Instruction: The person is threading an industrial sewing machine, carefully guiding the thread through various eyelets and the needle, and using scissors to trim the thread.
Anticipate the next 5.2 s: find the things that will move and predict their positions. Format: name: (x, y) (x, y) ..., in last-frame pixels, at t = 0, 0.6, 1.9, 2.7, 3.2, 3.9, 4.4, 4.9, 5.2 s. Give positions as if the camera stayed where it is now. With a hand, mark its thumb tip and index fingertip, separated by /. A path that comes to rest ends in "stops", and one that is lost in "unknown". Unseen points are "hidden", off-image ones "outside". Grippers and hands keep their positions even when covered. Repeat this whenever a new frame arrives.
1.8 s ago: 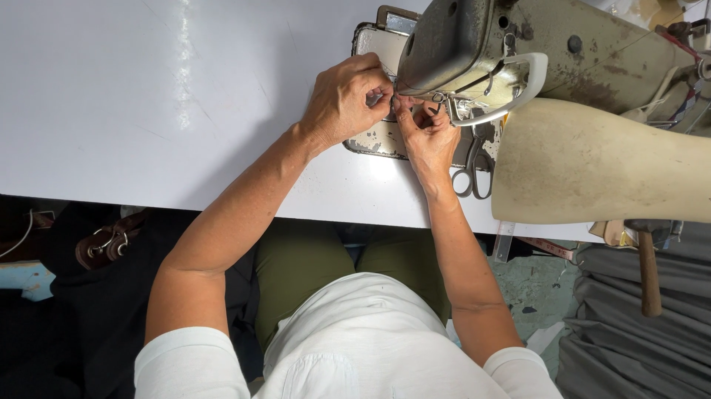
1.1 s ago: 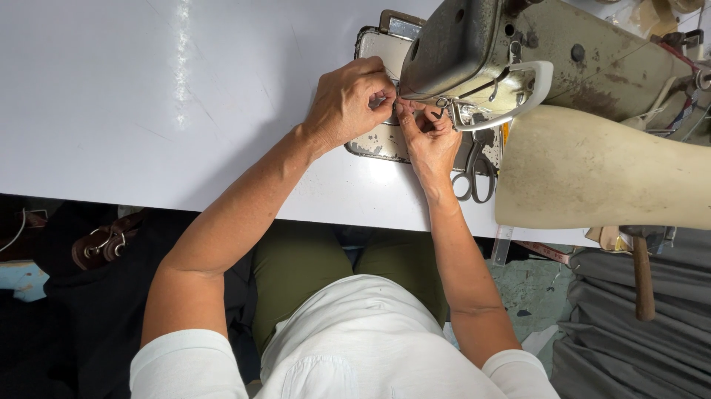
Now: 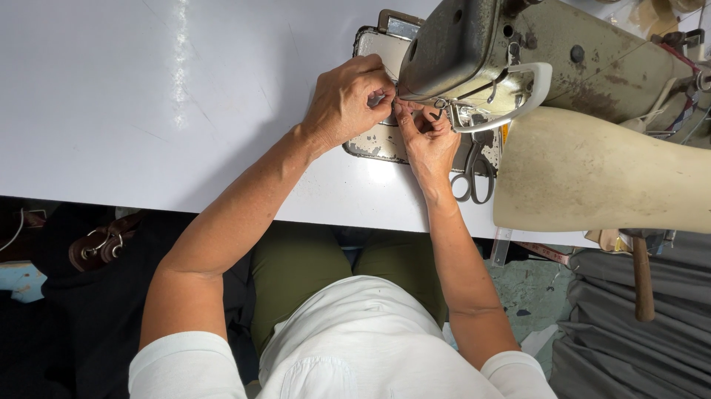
metal scissors: (475, 166) (475, 166) (468, 185) (421, 210) (417, 204) (460, 161) (471, 168) stops
thin sewing thread: (396, 98) (400, 102) hidden (405, 128) (406, 123) (396, 94) stops
left hand: (381, 90)/(383, 98) (390, 99)/(388, 107) (393, 113)/(393, 123) (394, 119)/(392, 126) (394, 119)/(393, 127) (382, 93)/(383, 101) stops
right hand: (399, 108)/(402, 121) (404, 108)/(407, 111) (482, 198)/(486, 216) (437, 253)/(429, 255) (425, 240)/(425, 245) (457, 167)/(465, 151) (411, 112)/(419, 112) (404, 108)/(405, 114) (402, 109)/(403, 105)

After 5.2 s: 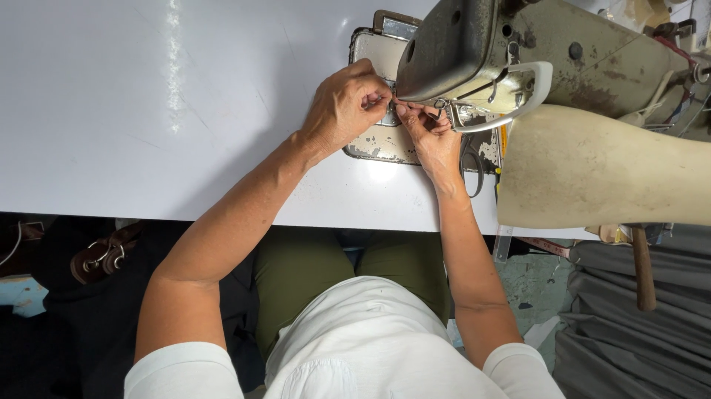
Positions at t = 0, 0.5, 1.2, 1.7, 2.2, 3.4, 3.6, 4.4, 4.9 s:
right hand: (400, 109)/(401, 105) (399, 109)/(396, 102) (398, 107)/(404, 118) (397, 107)/(400, 115) (398, 106)/(403, 120) (398, 106)/(399, 113) (398, 106)/(399, 115) (395, 106)/(406, 125) (395, 105)/(406, 121)

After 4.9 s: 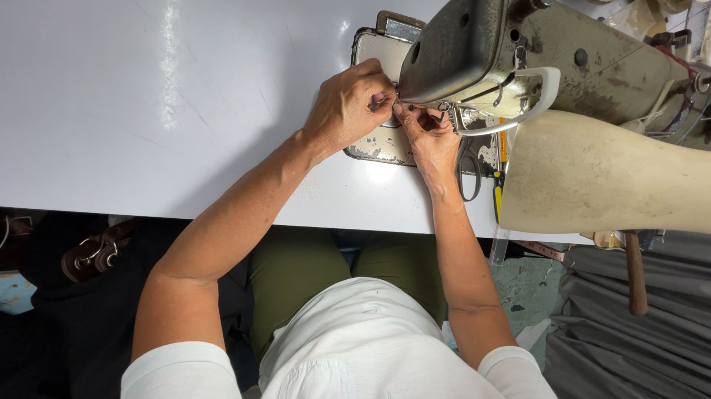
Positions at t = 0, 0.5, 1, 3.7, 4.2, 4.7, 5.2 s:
thin sewing thread: (397, 101) (397, 101) (397, 102) (405, 123) (423, 134) (409, 129) (413, 131)
left hand: (379, 98)/(383, 105) (379, 98)/(383, 104) (382, 100)/(391, 98) (399, 128)/(395, 136) (424, 138)/(425, 149) (422, 169)/(412, 166) (420, 173)/(421, 169)

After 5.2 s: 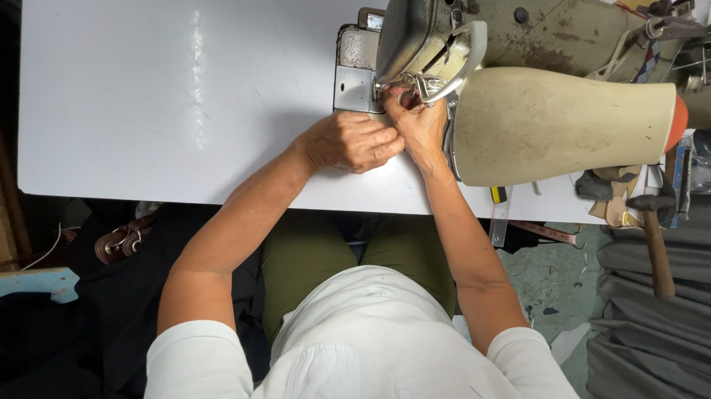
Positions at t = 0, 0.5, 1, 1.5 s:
left hand: (393, 148)/(396, 146) (350, 77)/(360, 81) (362, 100)/(381, 103) (366, 98)/(378, 98)
right hand: (387, 91)/(396, 106) (388, 116)/(391, 116) (394, 128)/(384, 128) (403, 100)/(390, 92)

